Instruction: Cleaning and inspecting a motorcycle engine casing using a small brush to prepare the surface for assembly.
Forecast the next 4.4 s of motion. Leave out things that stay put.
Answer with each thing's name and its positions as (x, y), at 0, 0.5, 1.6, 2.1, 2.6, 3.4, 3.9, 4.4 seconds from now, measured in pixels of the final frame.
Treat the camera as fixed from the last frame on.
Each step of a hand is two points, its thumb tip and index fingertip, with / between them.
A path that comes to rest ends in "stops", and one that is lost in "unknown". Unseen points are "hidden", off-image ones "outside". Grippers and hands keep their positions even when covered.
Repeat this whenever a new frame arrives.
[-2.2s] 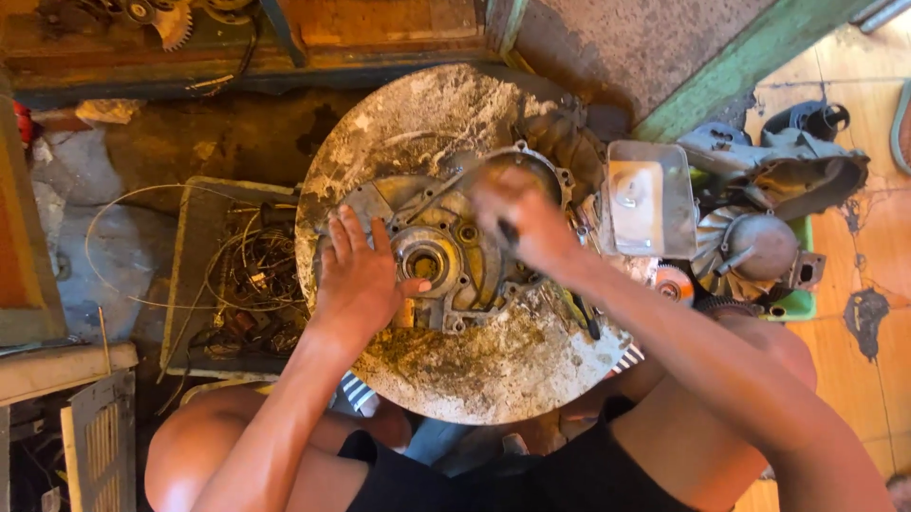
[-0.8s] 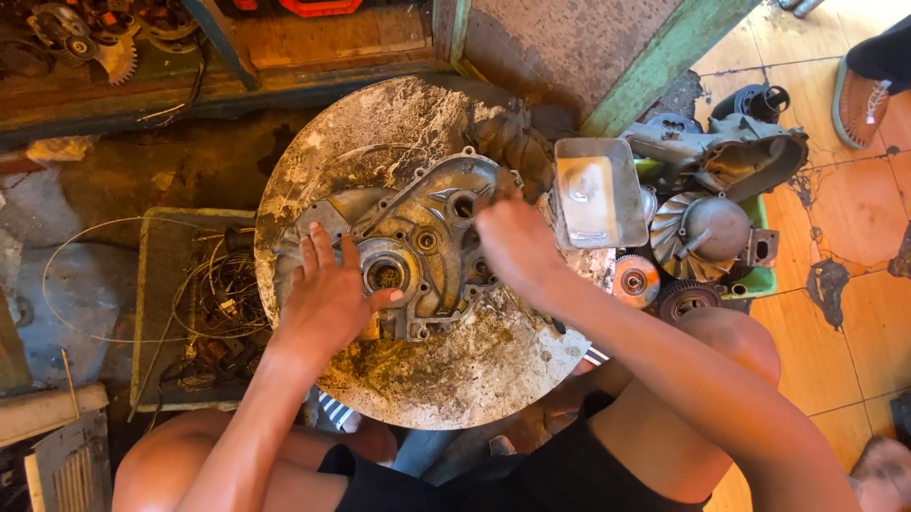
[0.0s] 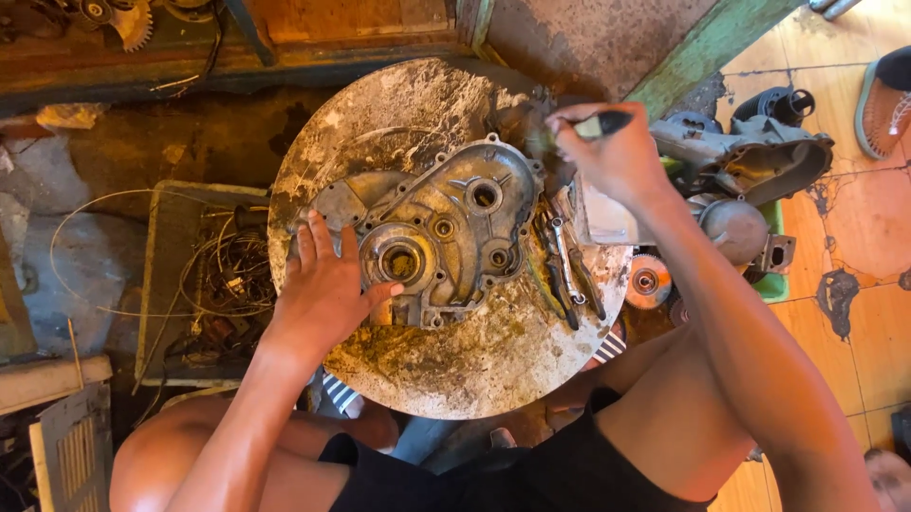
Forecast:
small black-handled brush: (581, 129) (450, 221) (420, 251) (419, 246) (417, 238) (413, 317) (397, 349) (396, 370)
left hand: (401, 284)/(343, 231) (393, 268)/(329, 218) (353, 303)/(291, 247) (343, 318)/(280, 261) (337, 325)/(274, 270) (328, 327)/(269, 274) (334, 321)/(279, 263) (308, 301)/(289, 260)
right hand: (554, 134)/(547, 125) (432, 232)/(419, 220) (390, 247)/(379, 244) (391, 241)/(378, 243) (387, 238)/(375, 233) (383, 319)/(373, 314) (362, 350)/(357, 343) (367, 361)/(352, 360)

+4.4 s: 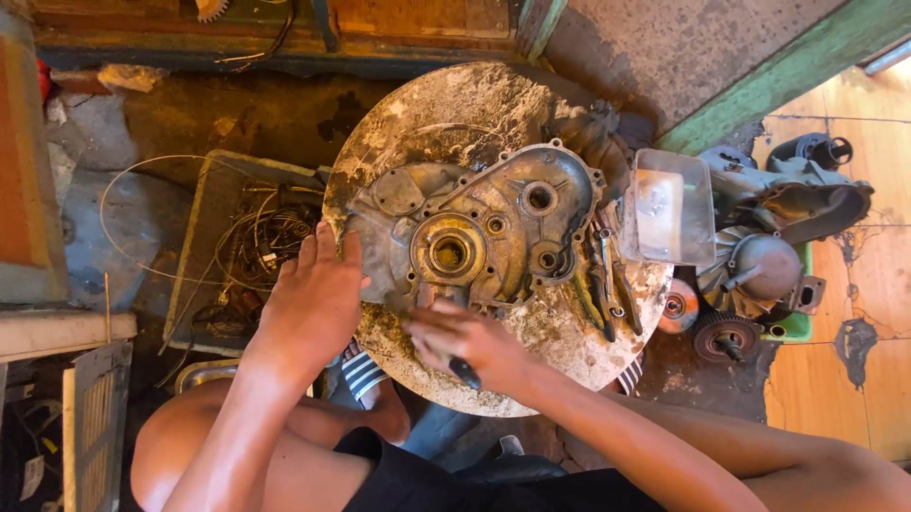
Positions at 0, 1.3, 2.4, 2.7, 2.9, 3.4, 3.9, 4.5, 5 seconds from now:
small black-handled brush: (444, 356) (485, 342) (467, 373) (498, 298) (467, 341) (481, 310) (577, 196) (538, 311) (572, 295)
left hand: (365, 277)/(348, 236) (369, 279)/(358, 240) (379, 284)/(365, 244) (382, 284)/(370, 247) (391, 284)/(383, 249) (397, 285)/(400, 251) (415, 288)/(433, 252) (449, 289)/(456, 243) (451, 282)/(448, 237)
right hand: (417, 343)/(402, 341) (451, 322)/(442, 321) (440, 356)/(433, 347) (472, 287)/(462, 275) (441, 334)/(428, 327) (459, 318)/(448, 306) (544, 195)/(542, 193) (511, 299)/(496, 287) (543, 295)/(558, 308)

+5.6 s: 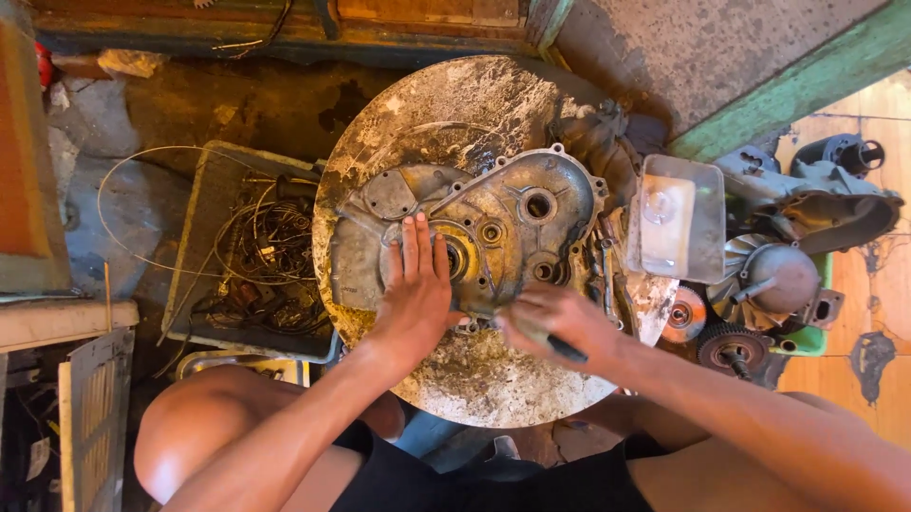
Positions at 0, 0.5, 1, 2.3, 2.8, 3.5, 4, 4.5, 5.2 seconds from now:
small black-handled brush: (530, 330) (557, 297) (545, 256) (567, 186) (526, 225) (585, 210) (528, 240) (538, 236) (576, 204)
left hand: (459, 317)/(438, 238) (460, 322)/(433, 234) (462, 322)/(432, 233) (465, 320)/(435, 236) (465, 320)/(437, 236) (466, 320)/(441, 239) (459, 326)/(449, 243) (467, 342)/(449, 251) (475, 348)/(447, 256)
right hand: (502, 328)/(515, 338) (526, 292)/(530, 301) (507, 238)/(516, 259) (540, 190)/(575, 216) (503, 217)/(503, 254) (563, 215)/(597, 243) (505, 243)/(497, 244) (503, 225)/(525, 252) (544, 190)/(559, 202)

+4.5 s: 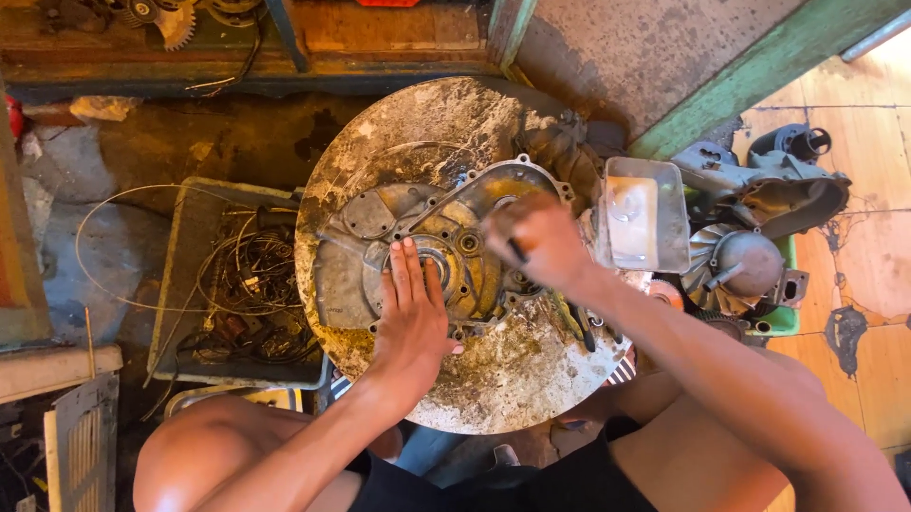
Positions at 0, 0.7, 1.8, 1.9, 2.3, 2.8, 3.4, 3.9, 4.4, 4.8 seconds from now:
small black-handled brush: (512, 242) (545, 209) (524, 279) (513, 273) (507, 288) (520, 263) (530, 258) (522, 284) (504, 280) (504, 278)
left hand: (454, 351)/(429, 263) (462, 356)/(428, 268) (457, 350)/(426, 266) (460, 347)/(428, 264) (465, 341)/(429, 259) (467, 325)/(435, 244) (467, 323)/(439, 236) (468, 329)/(441, 240) (460, 330)/(444, 250) (464, 319)/(449, 252)
right hand: (478, 235)/(502, 259) (514, 198)/(529, 209) (499, 286)/(545, 296) (510, 265)/(515, 261) (527, 289)/(525, 292) (490, 271)/(508, 262) (508, 273)/(527, 284) (490, 297)/(510, 292) (486, 296)/(526, 314) (484, 289)/(524, 308)

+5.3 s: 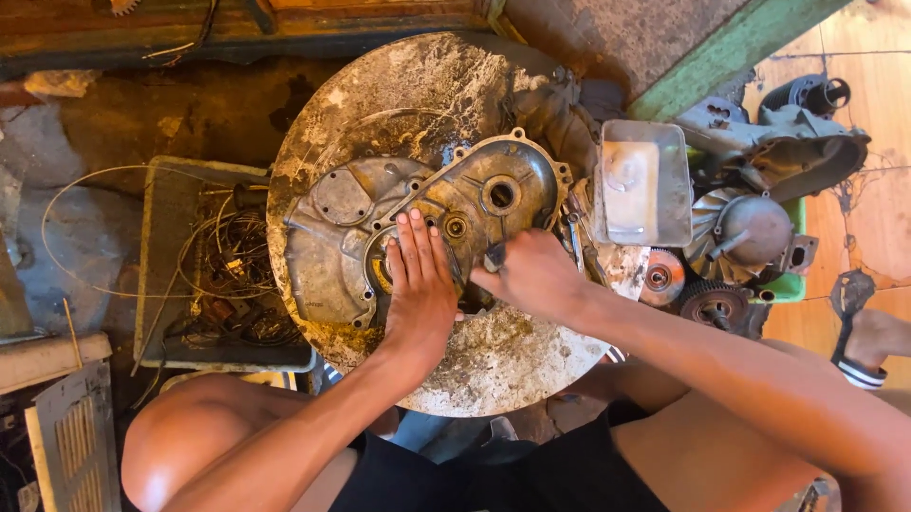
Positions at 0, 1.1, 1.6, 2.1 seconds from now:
small black-handled brush: (491, 262) (495, 238) (517, 247) (527, 264)
right hand: (471, 275)/(510, 296) (479, 257)/(510, 272) (500, 255)/(534, 274) (501, 274)/(553, 286)

